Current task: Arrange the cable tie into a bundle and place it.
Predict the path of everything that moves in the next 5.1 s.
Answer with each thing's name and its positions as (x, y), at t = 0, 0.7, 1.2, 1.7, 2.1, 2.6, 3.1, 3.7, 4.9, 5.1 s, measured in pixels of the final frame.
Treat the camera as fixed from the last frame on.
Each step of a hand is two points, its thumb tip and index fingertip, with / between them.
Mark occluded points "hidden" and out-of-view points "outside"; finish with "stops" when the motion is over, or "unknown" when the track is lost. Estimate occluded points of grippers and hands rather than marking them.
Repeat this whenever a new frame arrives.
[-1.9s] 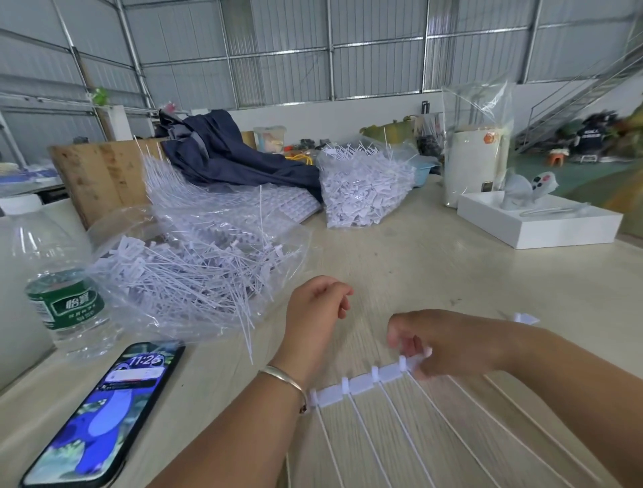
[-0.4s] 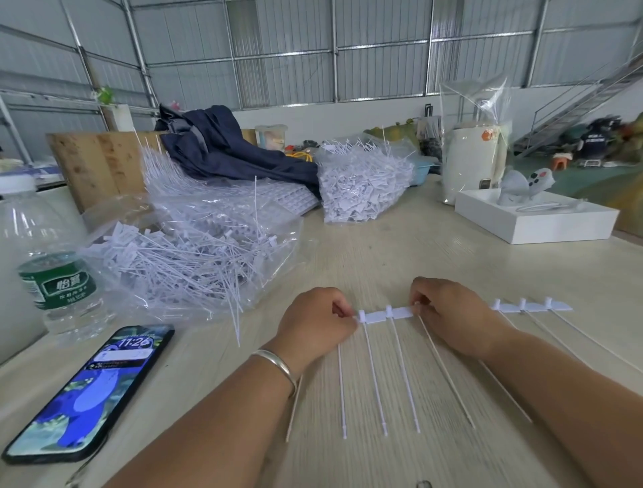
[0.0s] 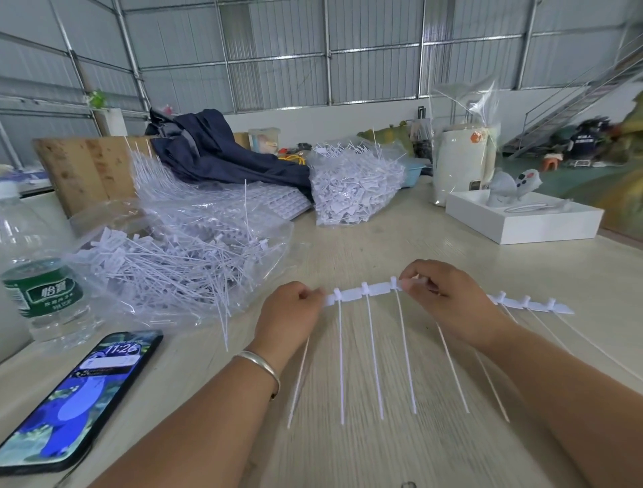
strip of white cable ties: (417, 307) (408, 318) (408, 313) (409, 313) (406, 313) (401, 315) (409, 312) (421, 319) (412, 333) (410, 325)
left hand: (321, 286)/(310, 310) (352, 281)/(351, 296) (353, 285)/(356, 289) (359, 289)/(359, 289) (352, 278)/(349, 282) (352, 274)/(342, 288) (350, 263)/(351, 306) (346, 288)/(329, 313) (369, 298)/(386, 313) (358, 282)/(376, 300)
right hand: (404, 278)/(402, 290) (372, 285)/(378, 304) (373, 278)/(391, 299) (383, 282)/(409, 302) (373, 276)/(406, 298) (376, 279)/(398, 302) (381, 276)/(399, 300) (382, 287)/(402, 302) (370, 303)/(377, 327) (368, 289)/(380, 314)

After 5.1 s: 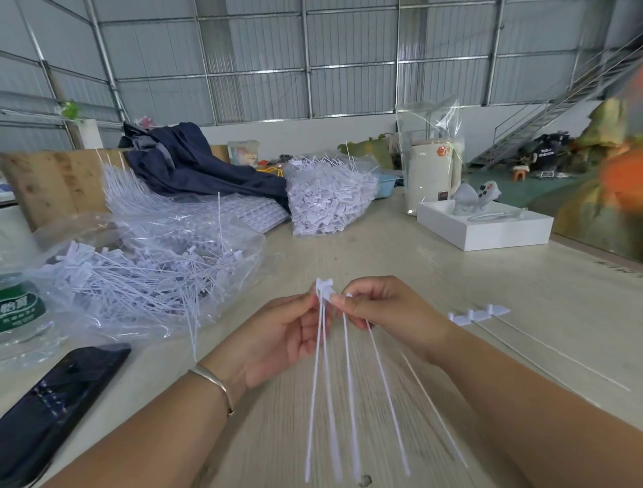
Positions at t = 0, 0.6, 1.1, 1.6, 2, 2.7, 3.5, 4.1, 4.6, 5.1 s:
strip of white cable ties: (370, 327) (383, 322) (382, 331) (388, 332) (391, 322) (380, 333) (373, 332) (379, 329) (398, 333) (392, 323)
bundle of white cable ties: hidden hidden hidden hidden (301, 314) (282, 318) (299, 327) (283, 321) (296, 337) (290, 337)
left hand: (322, 289)/(338, 305) (315, 297)/(315, 304) (318, 306)/(313, 310) (324, 318)/(322, 326) (320, 336)/(306, 325) (326, 305)/(320, 312) (340, 299)/(338, 304) (326, 306)/(314, 310) (341, 352)/(328, 350) (325, 320)/(310, 320)
right hand: (330, 295)/(343, 319) (347, 296)/(342, 285) (345, 304)/(341, 297) (352, 316)/(346, 314) (354, 296)/(349, 299) (345, 297)/(352, 303) (329, 295)/(339, 318) (341, 300)/(337, 297) (358, 320)/(356, 327) (360, 297)/(358, 301)

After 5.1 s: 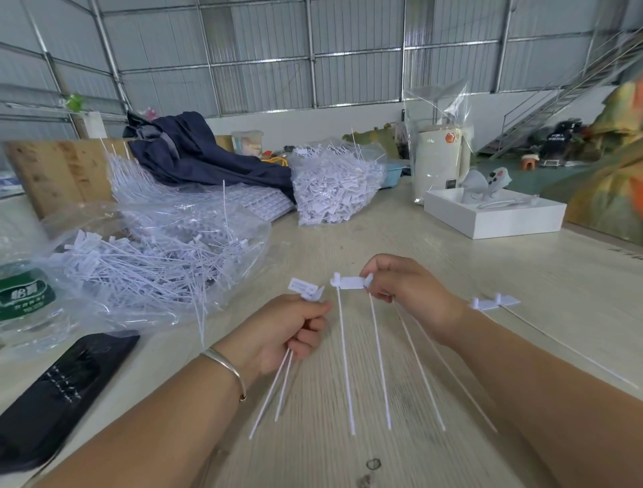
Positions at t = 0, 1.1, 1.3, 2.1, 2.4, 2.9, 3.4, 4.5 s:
strip of white cable ties: (400, 310) (382, 315) (376, 321) (379, 315) (380, 319) (390, 316) (379, 321) (377, 317)
bundle of white cable ties: (297, 324) (298, 310) (308, 315) (291, 309) (291, 312) (288, 317) (290, 317) (297, 315)
left hand: (332, 307)/(317, 307) (343, 288)/(331, 293) (351, 285)/(354, 296) (332, 296)/(325, 299) (332, 304)/(312, 303) (326, 318)/(298, 301) (348, 300)/(340, 301) (345, 288)/(343, 304)
right hand: (368, 284)/(365, 288) (340, 283)/(353, 302) (338, 277)/(354, 314) (351, 290)/(347, 288) (356, 302)/(351, 300) (361, 289)/(355, 288) (342, 289)/(354, 301) (340, 290)/(346, 306)

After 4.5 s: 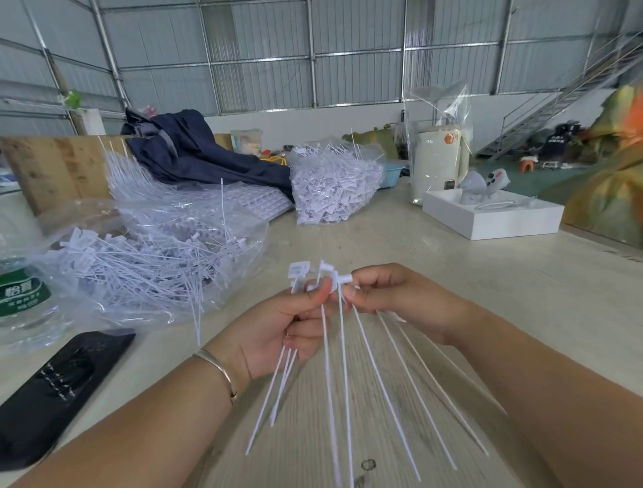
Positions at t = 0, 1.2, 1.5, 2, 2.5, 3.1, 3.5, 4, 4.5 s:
strip of white cable ties: (374, 317) (375, 326) (374, 329) (371, 325) (368, 326) (362, 321) (385, 315) (391, 315) (381, 322)
left hand: (342, 287)/(340, 304) (318, 286)/(323, 297) (319, 284)/(312, 301) (339, 296)/(323, 299) (322, 302)/(305, 302) (334, 271)/(347, 292) (334, 284)/(321, 291) (331, 280)/(336, 298) (333, 271)/(327, 288)
right hand: (337, 290)/(343, 305) (358, 308)/(345, 300) (354, 312)/(343, 310) (353, 301)/(344, 299) (349, 294)/(363, 308) (334, 281)/(332, 306) (346, 270)/(353, 288) (366, 281)/(362, 289) (356, 290)/(359, 301)

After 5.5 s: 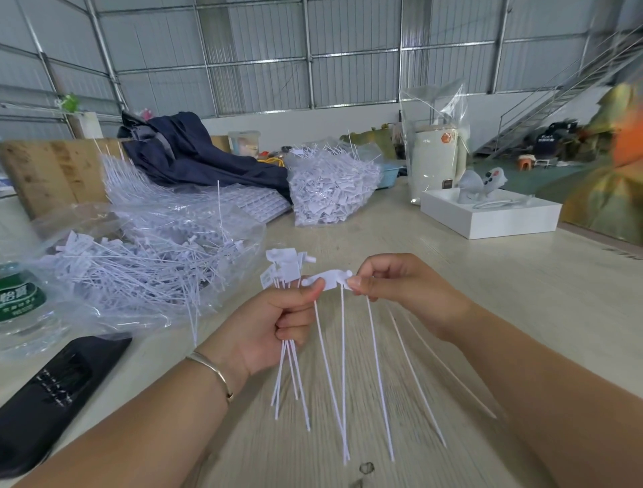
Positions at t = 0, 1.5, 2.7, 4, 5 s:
strip of white cable ties: (370, 314) (361, 318) (370, 314) (377, 311) (355, 322)
left hand: (330, 292)/(304, 291) (319, 263)/(305, 294) (340, 287)/(321, 296) (332, 293)/(332, 281) (339, 306)/(321, 306)
right hand: (348, 281)/(354, 293) (351, 298)/(348, 295) (338, 276)/(343, 302) (351, 277)/(380, 292) (350, 300)/(350, 304)

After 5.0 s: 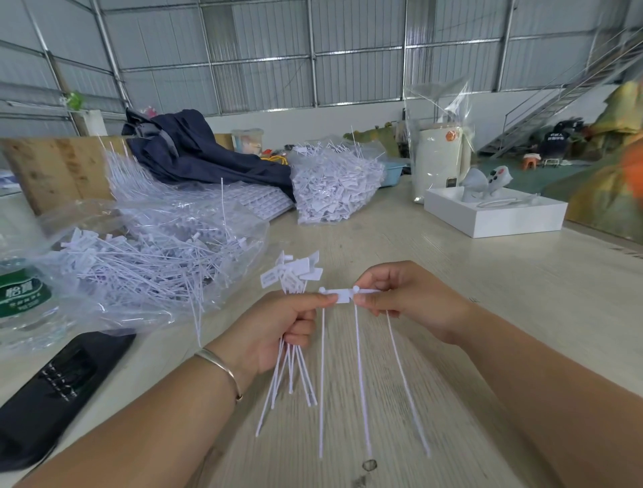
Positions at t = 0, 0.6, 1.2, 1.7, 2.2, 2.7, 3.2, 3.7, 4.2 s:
strip of white cable ties: (358, 320) (353, 311) (346, 301) (350, 311) (392, 309) (368, 316) (348, 306) (341, 291) (338, 283)
bundle of white cable ties: (292, 312) (308, 309) (290, 304) (289, 306) (287, 303) (296, 309) (289, 310) (292, 304) (299, 301)
left hand: (342, 304)/(324, 303) (350, 289)/(339, 293) (328, 278)/(327, 285) (338, 290)/(322, 294) (331, 297)/(296, 291) (329, 273)/(343, 295) (338, 290)/(325, 299) (332, 285)/(322, 292) (333, 278)/(332, 289)
right hand: (353, 298)/(354, 301) (347, 284)/(334, 291) (359, 274)/(350, 269) (362, 287)/(348, 281) (378, 287)/(366, 293) (372, 296)/(358, 293) (362, 285)/(355, 280) (367, 283)/(361, 274) (348, 279)/(350, 281)

